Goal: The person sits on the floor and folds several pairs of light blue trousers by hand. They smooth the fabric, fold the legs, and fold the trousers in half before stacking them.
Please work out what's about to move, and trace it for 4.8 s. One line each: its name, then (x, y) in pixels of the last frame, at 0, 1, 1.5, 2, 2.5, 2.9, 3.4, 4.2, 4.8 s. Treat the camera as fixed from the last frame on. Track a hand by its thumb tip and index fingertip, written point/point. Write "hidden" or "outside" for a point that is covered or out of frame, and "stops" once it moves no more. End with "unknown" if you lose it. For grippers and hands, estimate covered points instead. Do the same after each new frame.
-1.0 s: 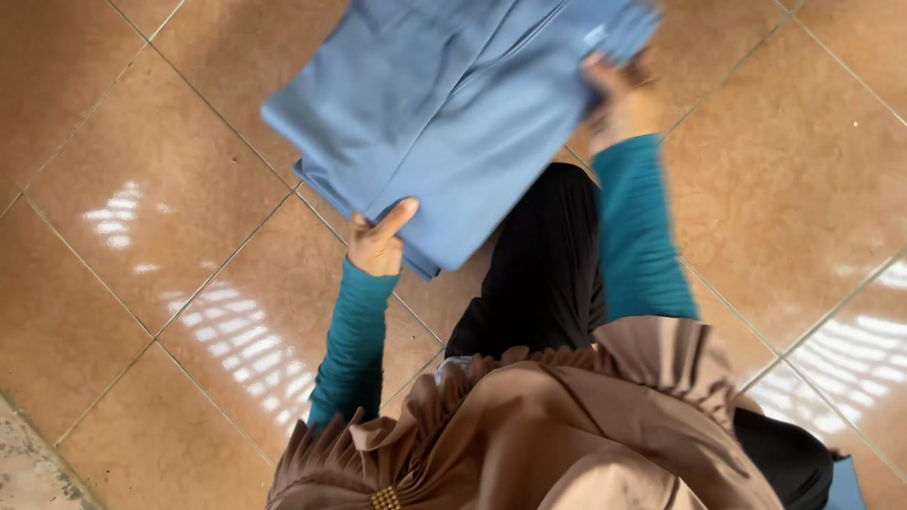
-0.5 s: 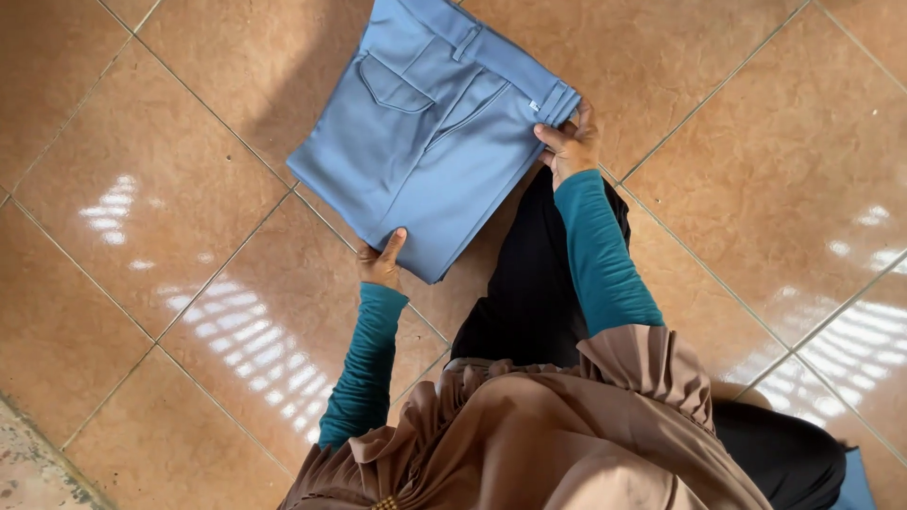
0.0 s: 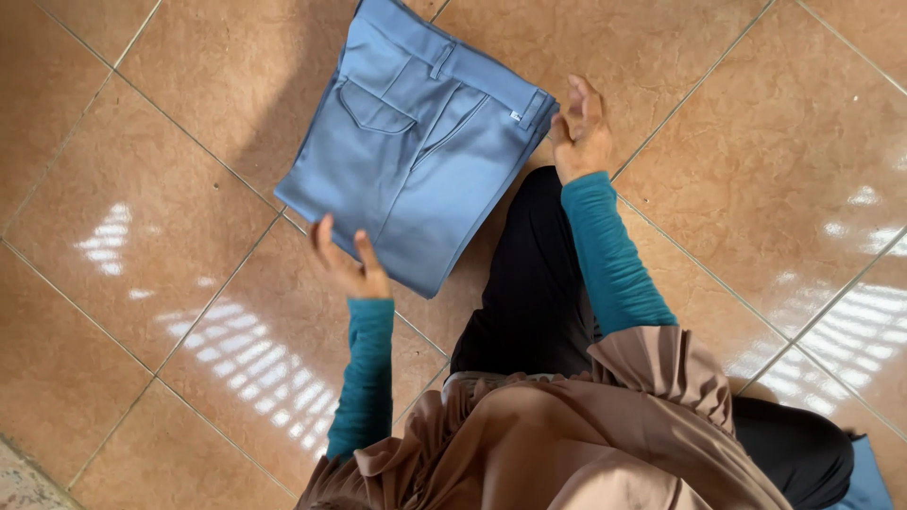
left hand: (360, 231)/(328, 218) (497, 79)/(500, 49) (617, 126)/(623, 99) (702, 186)/(705, 164) (846, 353)/(868, 339) outside outside outside outside
right hand: (557, 119)/(567, 79) (514, 92)/(520, 72) (623, 123)/(635, 108) (707, 184)/(721, 176) (893, 380)/outside outside outside outside outside

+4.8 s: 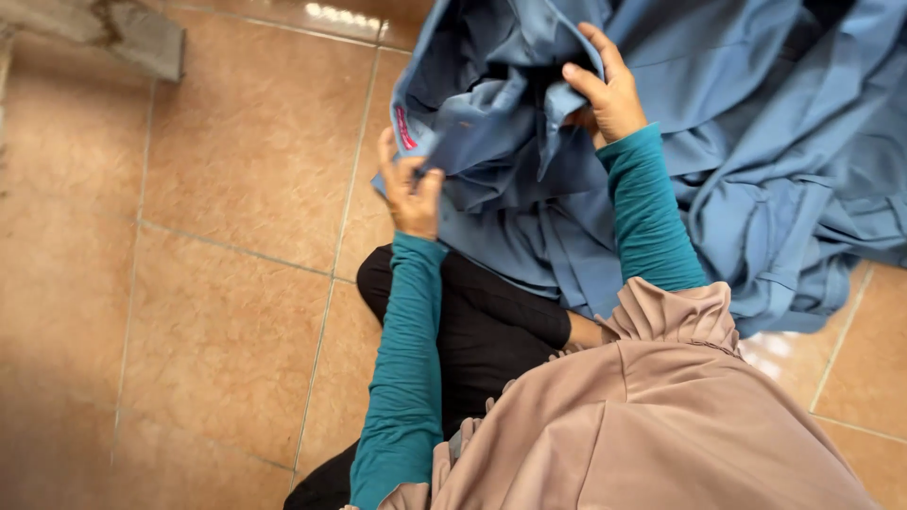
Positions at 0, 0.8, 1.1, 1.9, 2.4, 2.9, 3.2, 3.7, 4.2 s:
light blue trousers: (553, 85) (503, 88) (476, 103) (421, 140) (294, 270) (296, 314) (290, 327) (271, 366) (251, 395)
left hand: (436, 174)/(432, 170) (338, 225)/(334, 223) (325, 225)/(322, 225) (285, 291)/(296, 293) (269, 406)/(288, 408) (287, 447)/(301, 442) (283, 416)/(315, 397) (267, 460)/(285, 447) (261, 393)/(309, 371)
right hand: (565, 68)/(578, 24) (392, 183)/(397, 167) (303, 159)/(300, 161) (323, 289)/(301, 293) (304, 386)/(306, 385) (328, 374)/(329, 371) (332, 377)/(328, 373) (334, 343)/(331, 342) (328, 359)/(318, 354)

